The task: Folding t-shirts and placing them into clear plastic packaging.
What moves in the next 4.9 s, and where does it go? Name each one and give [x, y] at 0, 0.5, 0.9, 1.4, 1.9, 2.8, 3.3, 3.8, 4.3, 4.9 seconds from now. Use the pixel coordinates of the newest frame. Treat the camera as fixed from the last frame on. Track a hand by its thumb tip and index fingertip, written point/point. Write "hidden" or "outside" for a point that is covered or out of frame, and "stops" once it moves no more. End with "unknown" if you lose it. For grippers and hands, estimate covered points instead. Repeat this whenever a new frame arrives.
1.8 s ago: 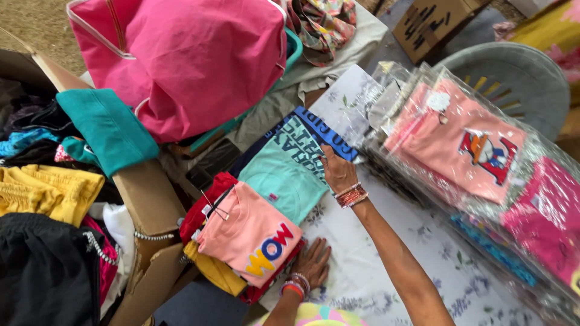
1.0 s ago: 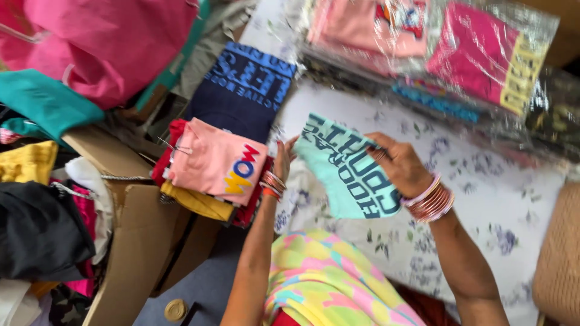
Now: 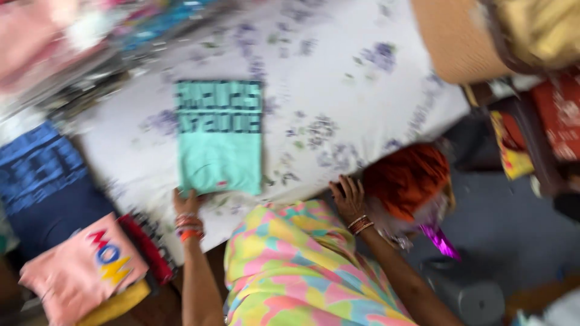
mint green HOORAY SPORTS t-shirt: [220, 136] [189, 139] stops
bagged magenta DREAM t-shirt: outside outside outside outside outside outside outside outside [174, 97] [277, 75]
clear plastic bag: hidden hidden hidden hidden hidden [281, 259] [190, 218] [158, 192] stops
left hand: [191, 188]/[180, 184] [184, 191]/[177, 190] [180, 203]/[169, 203] [183, 197]/[179, 196] [178, 202]/[173, 201] [230, 218]/[224, 188] [185, 219]/[183, 209] [163, 221]/[129, 223] [173, 179]/[167, 164] outside
right hand: [334, 194]/[331, 180] [368, 217]/[373, 209] [370, 219]/[370, 216] [363, 212]/[373, 207] [373, 205]/[369, 200] [288, 172]/[284, 160] [236, 185]/[234, 175] [263, 133]/[251, 114] [257, 74]/[247, 65] [355, 91]/[350, 92]

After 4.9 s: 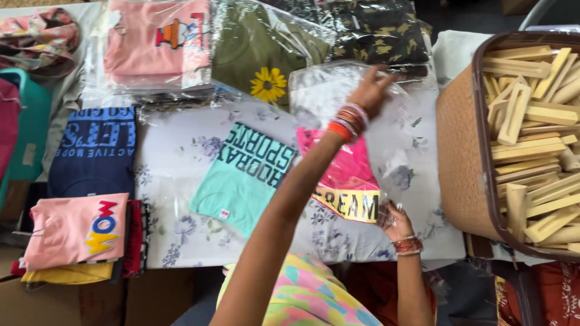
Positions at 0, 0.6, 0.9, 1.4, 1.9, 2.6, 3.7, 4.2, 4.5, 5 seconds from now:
bagged magenta DREAM t-shirt: [343, 174] [355, 180] [374, 179] [389, 171] [365, 178] stops
bagged olive t-shirt with yellow flower: [267, 54] [267, 54] [267, 54] [267, 54] [274, 70] [375, 171] [400, 171] [403, 164] stops
left hand: [378, 93]/[391, 75] [330, 227]/[335, 205] [350, 230]/[360, 207] [326, 198]/[331, 183] [324, 202]/[326, 198] [334, 166]/[327, 156] [358, 210]/[359, 184] [269, 210]/[252, 189] [271, 213]/[250, 194] [271, 213]/[251, 195]
right hand: [389, 202]/[384, 201] [368, 196]/[379, 180] [382, 188]/[387, 169] [374, 162]/[380, 147] [295, 113]/[304, 107] [375, 218]/[379, 217] [403, 191]/[415, 173] [392, 125]/[405, 104] [391, 123]/[402, 105] [390, 116]/[401, 97]

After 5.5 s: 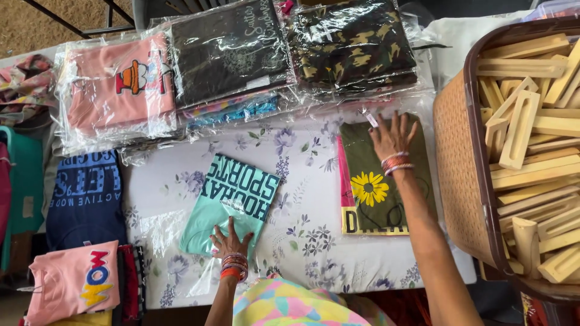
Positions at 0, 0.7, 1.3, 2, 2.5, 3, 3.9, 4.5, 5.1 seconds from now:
mint green HOORAY SPORTS t-shirt: [230, 206] [235, 216] [234, 221] [247, 221] [258, 230] [261, 216] [268, 211] [282, 226] [277, 227]
clear plastic bag: [179, 235] [179, 235] [179, 235] [179, 235] [179, 235] [179, 235] [192, 215] [188, 216] [190, 207]
left hand: [254, 233]/[231, 216] [244, 260]/[225, 236] [215, 244]/[204, 227] [249, 295]/[257, 289] [221, 261]/[235, 256] [261, 262]/[253, 249] [224, 255]/[223, 244] [196, 204]/[181, 188] [221, 253]/[210, 239]
right hand: [372, 130]/[379, 114] [272, 216]/[272, 194] [248, 257]/[269, 239] [259, 256]/[270, 246] [279, 258]/[292, 243] [258, 255]/[269, 239] [277, 239]/[280, 228] [299, 257]/[302, 245] [294, 259]/[294, 247]

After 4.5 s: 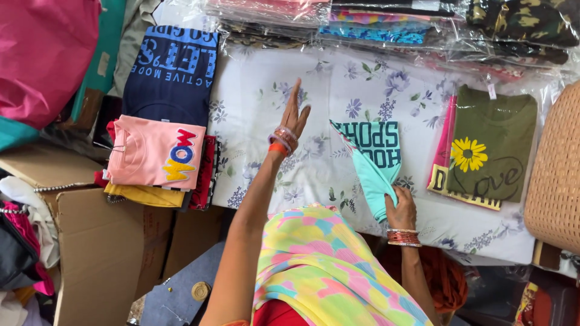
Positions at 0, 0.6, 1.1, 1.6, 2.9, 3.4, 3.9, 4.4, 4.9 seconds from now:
mint green HOORAY SPORTS t-shirt: [373, 163] [369, 163] [369, 162] [373, 163] [347, 170] [337, 174] [345, 177] [352, 180] [338, 165]
clear plastic bag: [276, 122] [271, 116] [274, 111] [270, 116] [272, 115] [273, 116] [299, 121] [291, 127] [315, 138]
left hand: [307, 110]/[294, 88] [298, 169]/[291, 152] [295, 159]/[299, 150] [307, 159]/[300, 155] [305, 144]/[326, 134] [311, 142]/[337, 114] [325, 153]/[360, 129] [313, 163]/[351, 144] [341, 175]/[375, 155]
right hand: [387, 195]/[391, 186] [382, 195]/[385, 185] [381, 196]/[384, 186] [394, 192]/[396, 181] [394, 202]/[387, 189] [394, 218]/[374, 207] [391, 205]/[383, 195] [390, 214]/[391, 202] [370, 209]/[366, 199]

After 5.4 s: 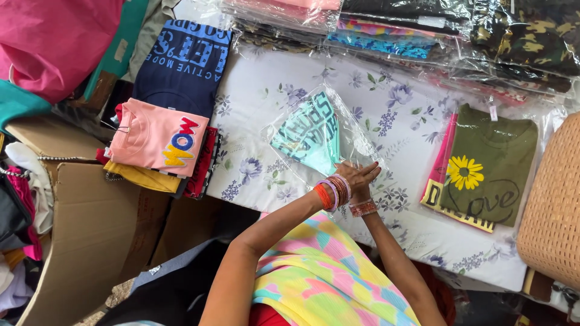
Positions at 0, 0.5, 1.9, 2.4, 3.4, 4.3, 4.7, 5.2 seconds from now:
mint green HOORAY SPORTS t-shirt: [310, 134] [310, 141] [319, 154] [323, 154] [429, 152] [504, 161] [515, 163] [515, 163]
clear plastic bag: [319, 134] [318, 141] [321, 154] [323, 154] [429, 152] [504, 161] [515, 163] [515, 163]
left hand: [351, 185]/[380, 168] [348, 194]/[377, 173] [294, 191]/[285, 169] [304, 193]/[295, 178] [392, 167]/[392, 155] [368, 204]/[387, 194] [356, 206]/[372, 188] [341, 210]/[351, 193]
right hand: [343, 176]/[342, 165] [342, 186]/[342, 172] [352, 205]/[351, 185] [369, 162]/[385, 149] [465, 193]/[472, 189] [473, 190]/[485, 169] [465, 184]/[485, 166] [425, 192]/[443, 171]

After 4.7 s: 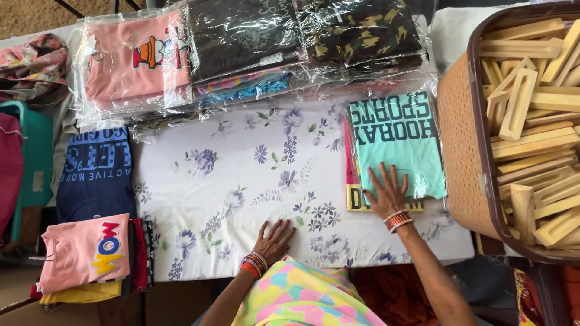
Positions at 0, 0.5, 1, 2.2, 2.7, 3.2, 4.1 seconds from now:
navy LET'S GO GIRL t-shirt: [94, 175] [94, 175] [94, 175] [94, 175] [104, 200] [92, 204] [237, 190]
left hand: [287, 251]/[293, 227] [273, 262]/[275, 243] [213, 266]/[214, 252] unknown
right hand: [364, 188]/[370, 166] [331, 213]/[334, 189] [262, 250]/[256, 229] [107, 163]/[108, 149] [100, 162]/[105, 150] [82, 171]/[71, 164] [260, 175]/[262, 161]

